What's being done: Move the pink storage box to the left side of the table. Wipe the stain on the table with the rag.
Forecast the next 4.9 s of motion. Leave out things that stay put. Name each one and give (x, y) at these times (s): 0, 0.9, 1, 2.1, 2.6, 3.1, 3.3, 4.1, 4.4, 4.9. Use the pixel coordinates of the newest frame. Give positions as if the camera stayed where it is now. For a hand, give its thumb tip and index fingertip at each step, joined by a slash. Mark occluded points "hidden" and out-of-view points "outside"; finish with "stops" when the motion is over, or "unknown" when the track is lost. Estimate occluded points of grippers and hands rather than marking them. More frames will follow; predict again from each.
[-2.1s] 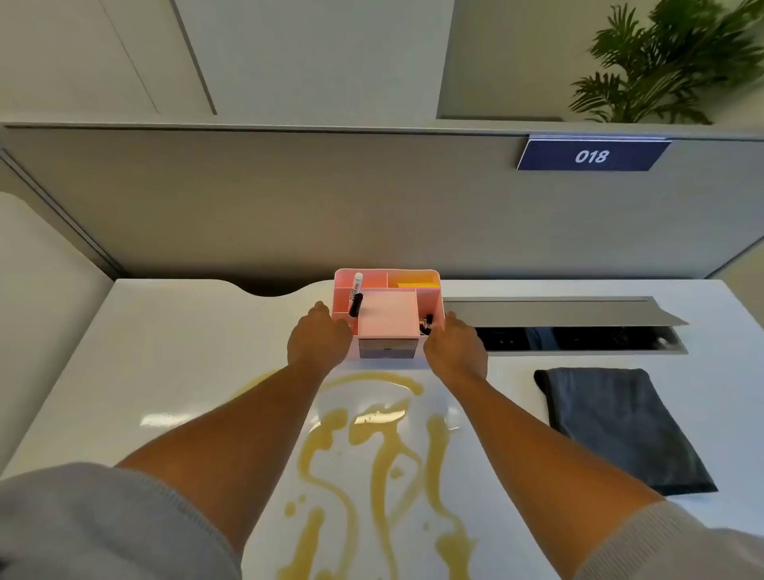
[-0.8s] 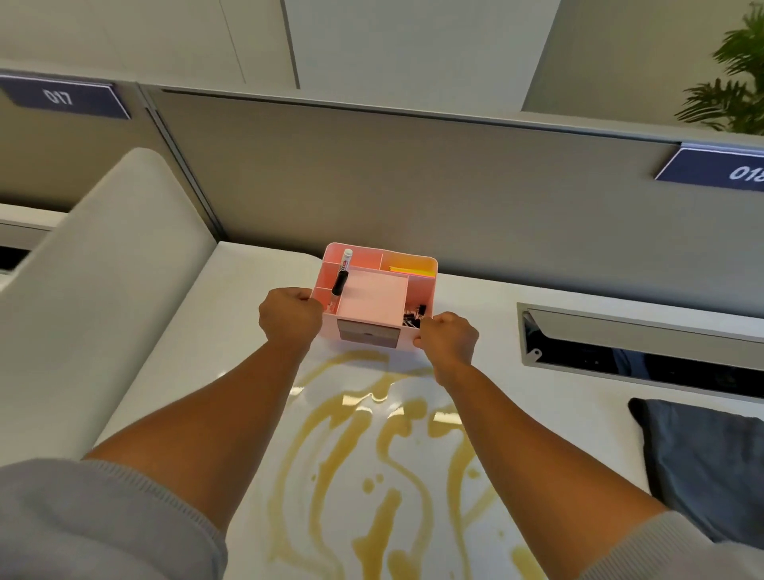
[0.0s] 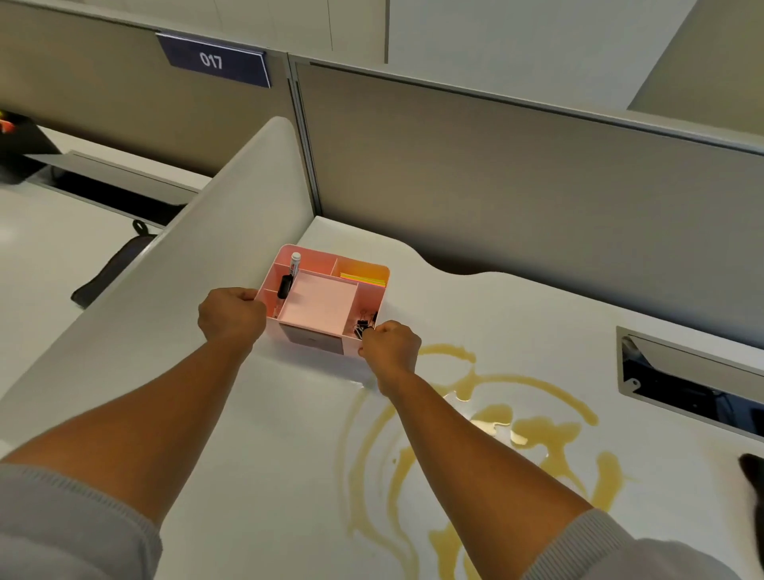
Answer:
dark gray rag: (756, 502) (756, 502) (756, 502) (756, 502) (756, 502) (740, 562) outside outside outside (454, 547)
left hand: (253, 300)/(255, 293) (243, 309)/(236, 301) (246, 304)/(241, 298) (666, 463)/(672, 443) (708, 561)/(692, 508) (706, 568)/(690, 522) (695, 571)/(675, 523) (480, 533)/(480, 500) (339, 543)/(322, 502) (305, 545)/(291, 508)
right hand: (367, 331)/(367, 334) (383, 342)/(375, 355) (404, 354)/(390, 361) (705, 494)/(710, 479) outside outside/(725, 574) outside outside/(634, 569) outside/(538, 575) (398, 564)/(421, 514)

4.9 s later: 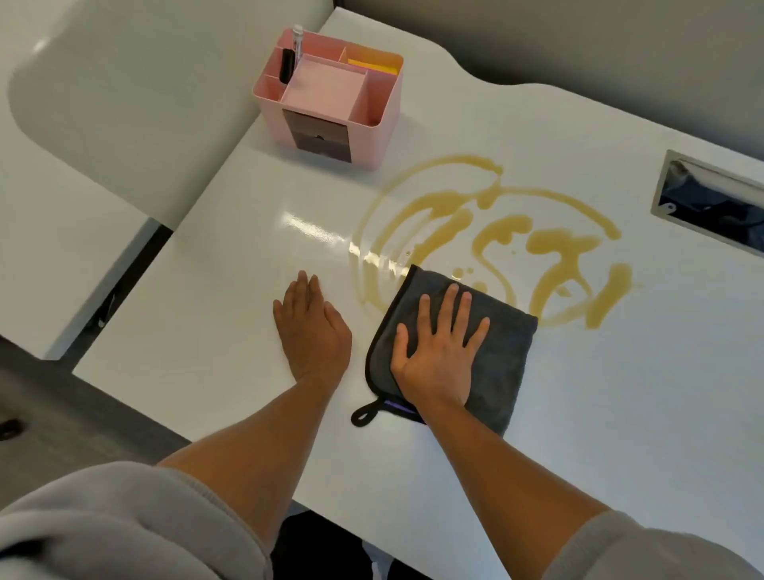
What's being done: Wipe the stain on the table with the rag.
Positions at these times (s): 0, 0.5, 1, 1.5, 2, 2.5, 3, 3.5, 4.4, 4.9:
dark gray rag: (454, 349) (413, 261) (430, 311) (488, 301) (494, 256) (454, 233) (528, 202) (474, 216) (496, 217) (584, 264)
left hand: (322, 306)/(309, 280) (325, 303)/(308, 273) (325, 302)/(308, 273) (327, 299)/(309, 270) (385, 245)/(364, 220) stops
right hand: (405, 327)/(429, 298) (356, 266)/(356, 233) (376, 300)/(391, 269) (449, 278)/(469, 255) (455, 220)/(469, 197) (415, 219)/(405, 198) (502, 167)/(513, 148) (429, 190)/(437, 164) (462, 203)/(457, 182) (559, 230)/(575, 213)

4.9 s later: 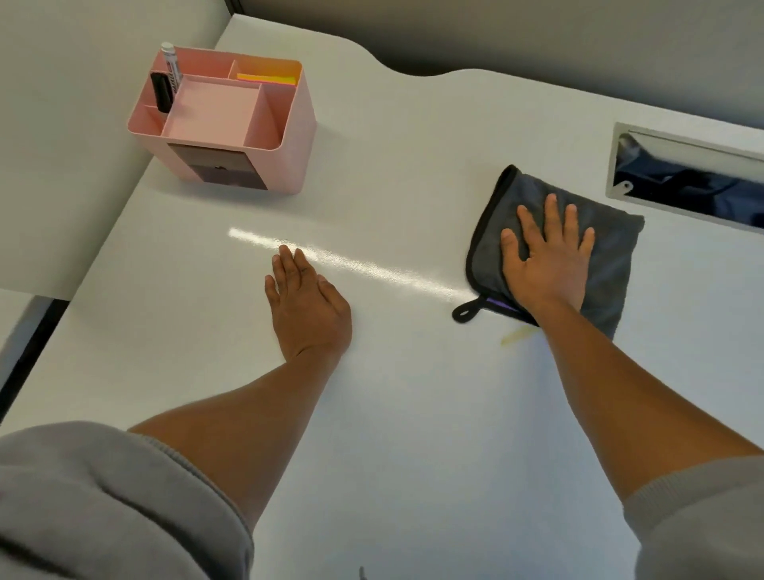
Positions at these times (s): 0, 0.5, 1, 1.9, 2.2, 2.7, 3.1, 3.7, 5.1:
dark gray rag: (553, 254) (536, 345) (599, 285) (499, 117) (429, 114) (541, 150) (571, 231) (465, 289) (371, 226)
left hand: (314, 280)/(290, 252) (315, 283)/(292, 255) (404, 220)/(392, 193) (424, 186)/(411, 161) (422, 189)/(408, 174) (420, 190)/(408, 164) (418, 188)/(408, 163) (325, 242)/(328, 215) (258, 247)/(259, 218)
right hand: (510, 233)/(527, 209) (495, 320)/(514, 291) (562, 253)/(594, 232) (457, 98)/(475, 74) (383, 114)/(383, 88) (502, 132)/(518, 111) (532, 209)/(549, 186) (411, 268)/(439, 239) (317, 210)/(349, 183)

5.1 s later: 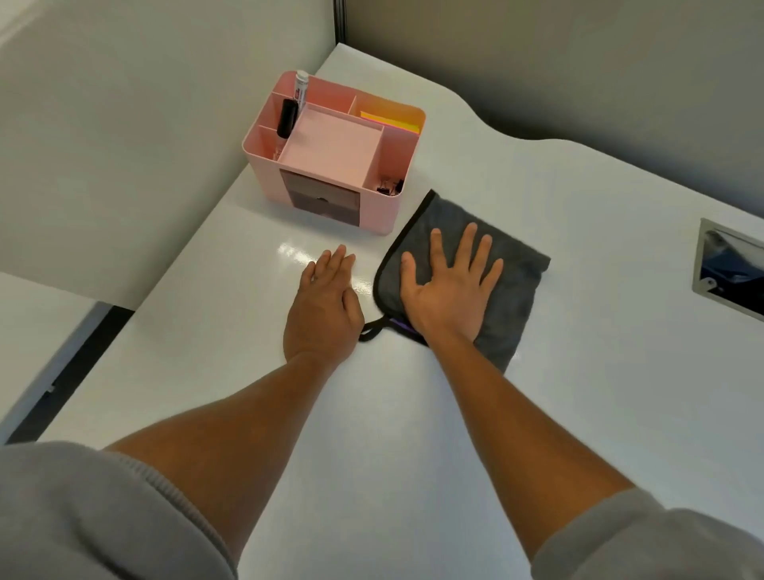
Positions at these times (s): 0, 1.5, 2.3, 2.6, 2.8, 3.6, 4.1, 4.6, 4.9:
dark gray rag: (460, 281) (410, 372) (495, 418) (394, 347) (344, 336) (532, 366) (557, 331) (593, 424) (651, 472)
left hand: (343, 285)/(347, 254) (228, 316)/(228, 283) (228, 318)/(229, 286) (229, 316)/(226, 285) (230, 316)/(226, 284) (451, 323)/(453, 291) stops
right hand: (411, 258)/(440, 233) (357, 350)/(389, 315) (449, 388)/(471, 355) (339, 332)/(357, 292) (285, 343)/(285, 303) (495, 338)/(510, 308) (519, 308)/(528, 279) (558, 388)/(575, 358) (624, 426)/(641, 404)

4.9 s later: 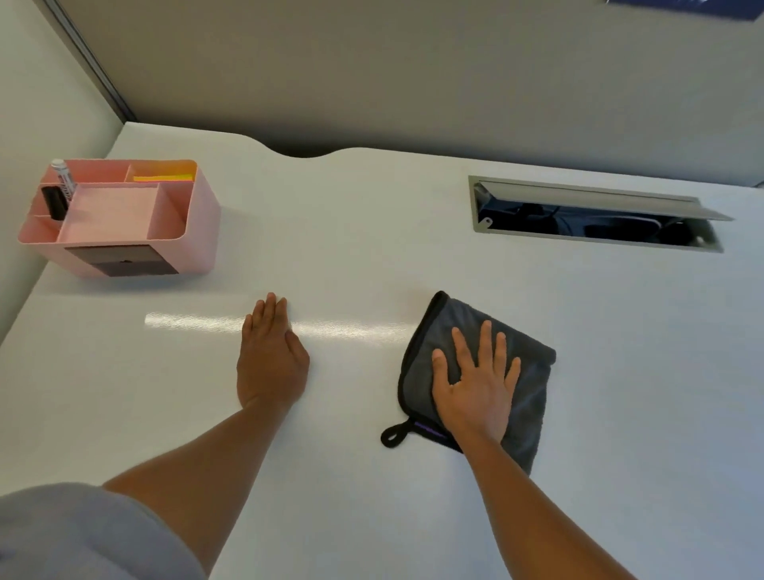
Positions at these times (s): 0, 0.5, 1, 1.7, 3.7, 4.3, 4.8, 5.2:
dark gray rag: (475, 380) (485, 352) (496, 292) (524, 280) (329, 229) (451, 232) (489, 356) (488, 396)
left hand: (281, 330)/(279, 302) (361, 294)/(349, 263) (409, 294)/(402, 268) (412, 291)/(402, 263) (405, 314)/(392, 274) (408, 290)/(403, 267) stops
right hand: (442, 353)/(459, 331) (451, 325)/(471, 303) (464, 271)/(477, 251) (494, 261)/(508, 245) (300, 249)/(281, 234) (418, 224)/(421, 204) (452, 341)/(459, 314) (447, 385)/(449, 353)

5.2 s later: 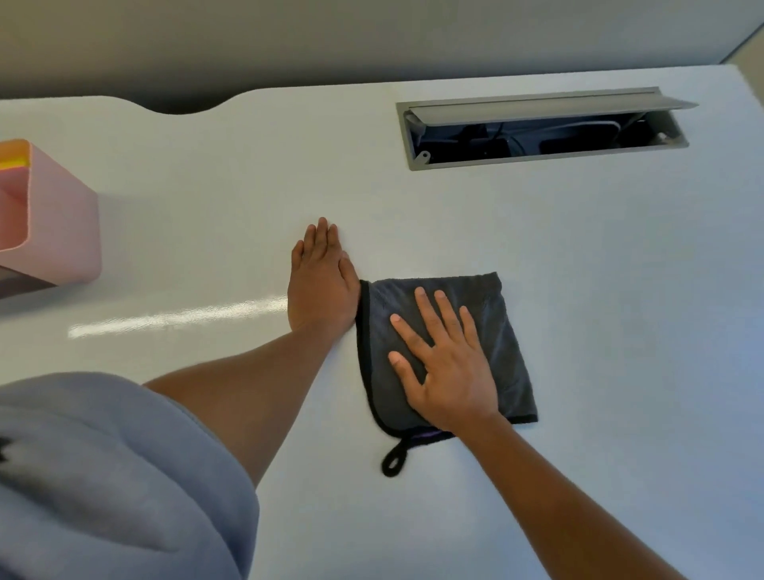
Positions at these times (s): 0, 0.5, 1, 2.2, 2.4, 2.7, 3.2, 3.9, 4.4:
dark gray rag: (444, 356) (468, 232) (511, 272) (261, 353) (228, 337) (177, 338) (354, 260) (364, 337) (236, 310)
left hand: (338, 252)/(327, 224) (339, 255)/(326, 224) (338, 254)/(328, 226) (105, 415)/(79, 390) (99, 415)/(77, 386) (94, 417)/(76, 382) (96, 416)/(74, 384) stops
right hand: (398, 353)/(397, 317) (426, 214)/(442, 189) (472, 257)/(480, 231) (196, 374)/(198, 332) (180, 377)/(162, 347) (124, 378)/(106, 352) (307, 251)/(326, 222) (317, 333)/(331, 297) (168, 327)/(183, 282)

